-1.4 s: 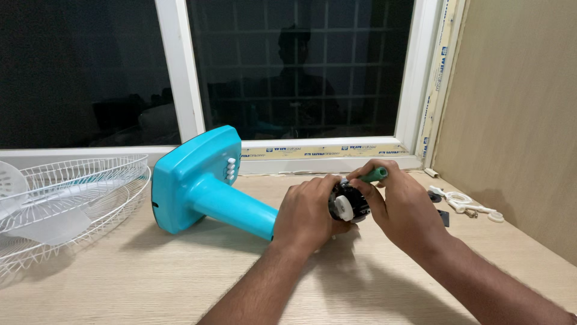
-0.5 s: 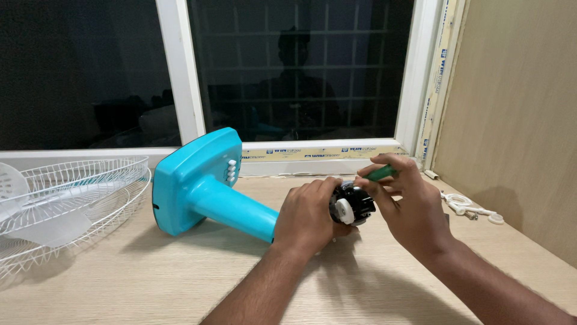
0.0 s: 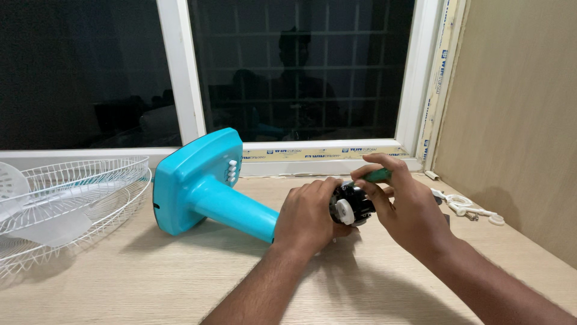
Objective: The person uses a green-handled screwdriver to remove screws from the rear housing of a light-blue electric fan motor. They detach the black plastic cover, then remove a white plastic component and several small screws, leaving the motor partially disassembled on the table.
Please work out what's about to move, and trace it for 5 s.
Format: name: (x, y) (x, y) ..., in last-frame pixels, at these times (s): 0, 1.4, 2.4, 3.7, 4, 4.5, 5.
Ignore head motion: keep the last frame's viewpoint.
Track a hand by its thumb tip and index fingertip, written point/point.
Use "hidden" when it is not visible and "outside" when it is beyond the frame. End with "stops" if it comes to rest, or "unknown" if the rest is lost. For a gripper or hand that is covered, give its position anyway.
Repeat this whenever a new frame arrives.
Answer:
green-handled screwdriver: (373, 177) (361, 182) (357, 183) stops
right hand: (365, 186)/(369, 156) (361, 193)/(359, 166) (351, 187)/(345, 163) (356, 182)/(346, 165) (364, 181)/(353, 158) (359, 184)/(350, 164) (353, 190)/(347, 165)

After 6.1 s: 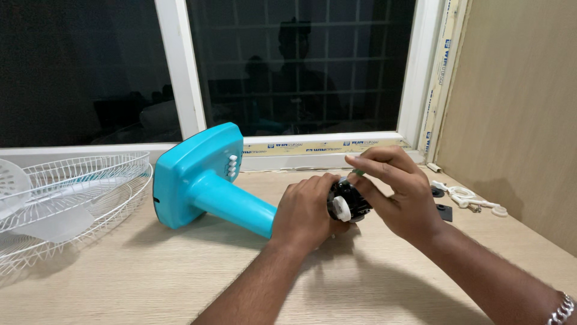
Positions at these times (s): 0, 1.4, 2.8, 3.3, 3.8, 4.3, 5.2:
green-handled screwdriver: (355, 173) (356, 172) (369, 179) (375, 192) (380, 201) (381, 202) hidden
right hand: (354, 182)/(350, 161) (353, 183)/(352, 164) (360, 190)/(370, 172) (377, 201)/(394, 202) (373, 209)/(378, 191) (372, 203)/(390, 210) (369, 201)/(388, 218)

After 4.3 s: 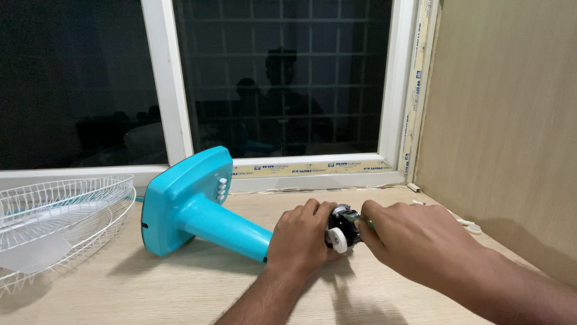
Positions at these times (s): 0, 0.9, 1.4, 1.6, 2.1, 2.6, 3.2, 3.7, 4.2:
green-handled screwdriver: (369, 223) hidden hidden (356, 228) (350, 232) (346, 234) (355, 243) (369, 246) (429, 255)
right hand: (360, 225)/(378, 231) (357, 223)/(376, 238) (356, 228)/(376, 244) (355, 235)/(385, 253) (352, 237)/(369, 265) (351, 240)/(348, 256) (355, 235)/(345, 246) (365, 226)/(357, 254) (430, 263)/(431, 257)

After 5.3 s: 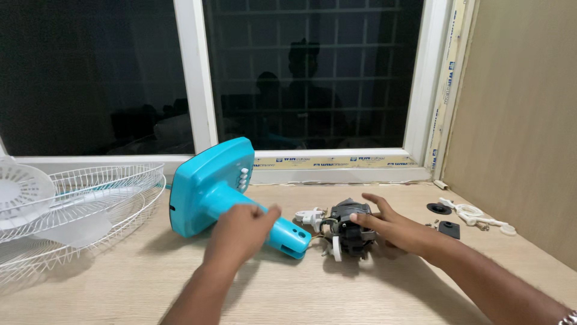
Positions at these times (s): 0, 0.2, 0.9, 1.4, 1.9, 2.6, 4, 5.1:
black plastic cover plate: (449, 229) (449, 229) (449, 229) (449, 229) (449, 229) (448, 230) (475, 220) (469, 237)
left hand: (279, 209)/(265, 235) (284, 244)/(255, 275) (315, 230)/(284, 241) (370, 263)/(350, 208) (343, 262)/(332, 210) (327, 240)/(331, 199) (321, 229)/(321, 202) (312, 214)/(307, 207)
right hand: (353, 215)/(370, 196) (351, 216)/(361, 204) (353, 225)/(359, 197) (423, 196)/(427, 196) (467, 204)/(472, 203) (456, 234)/(456, 219) (486, 215)/(491, 231) (501, 228)/(497, 229)

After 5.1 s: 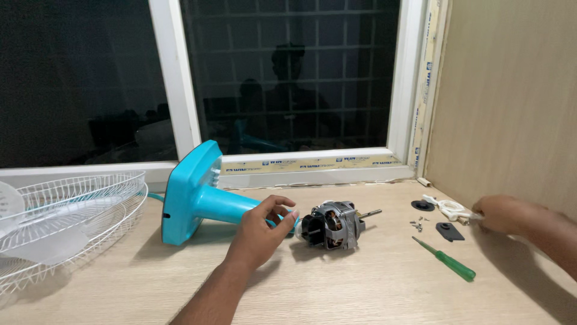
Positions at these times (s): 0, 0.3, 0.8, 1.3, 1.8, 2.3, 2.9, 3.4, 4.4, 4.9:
white plastic shaft: (474, 216) (467, 217) (472, 213) (432, 161) (349, 166) (342, 174) (323, 192) (324, 193) (324, 196) (326, 201)
small white plastic gear: hidden hidden hidden (447, 195) (358, 205) (314, 187) (300, 186) (304, 186) (314, 195) (314, 197)
left hand: (297, 215)/(293, 209) (297, 217)/(293, 208) (295, 218)/(293, 212) (322, 209)/(319, 206) (362, 223)/(357, 198) (318, 191)/(315, 184) (296, 187)/(302, 191) (301, 191)/(303, 187) (313, 199)/(313, 187) (307, 196)/(315, 196)
right hand: (482, 220)/(478, 221) (479, 218)/(482, 230) (487, 227)/(493, 232) (443, 169)/(430, 176) (359, 173)/(345, 185) (354, 184)/(344, 192) (336, 202)/(335, 198) (337, 207)/(336, 199) (334, 207)/(333, 205) (332, 212)/(328, 194)

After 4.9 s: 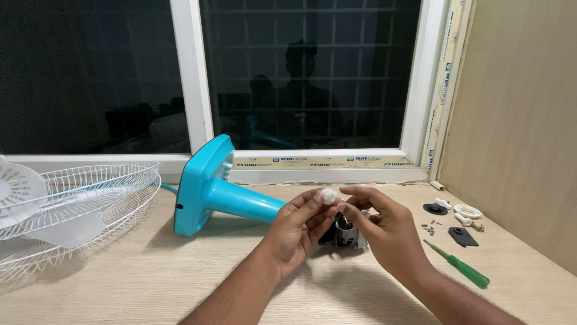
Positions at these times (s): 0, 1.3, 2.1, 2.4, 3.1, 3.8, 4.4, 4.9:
white plastic shaft: (339, 200) (334, 200) (324, 200) (320, 205) (338, 204) (359, 188) (351, 192) (350, 194)
small white plastic gear: (328, 195) (315, 193) (325, 200) (324, 205) (328, 205) (319, 201) (322, 205) (322, 208)
left hand: (321, 194)/(328, 195) (322, 204)/(318, 182) (332, 214)/(323, 196) (328, 218)/(325, 196) (334, 216)/(325, 198) (326, 210)/(321, 196) (335, 216)/(331, 194) (335, 219)/(330, 199)
right hand: (345, 211)/(342, 193) (346, 208)/(348, 211) (347, 209)/(341, 204) (342, 211)/(337, 210) (338, 218)/(335, 198) (371, 189)/(368, 184) (367, 192)/(362, 185) (364, 194)/(357, 188)

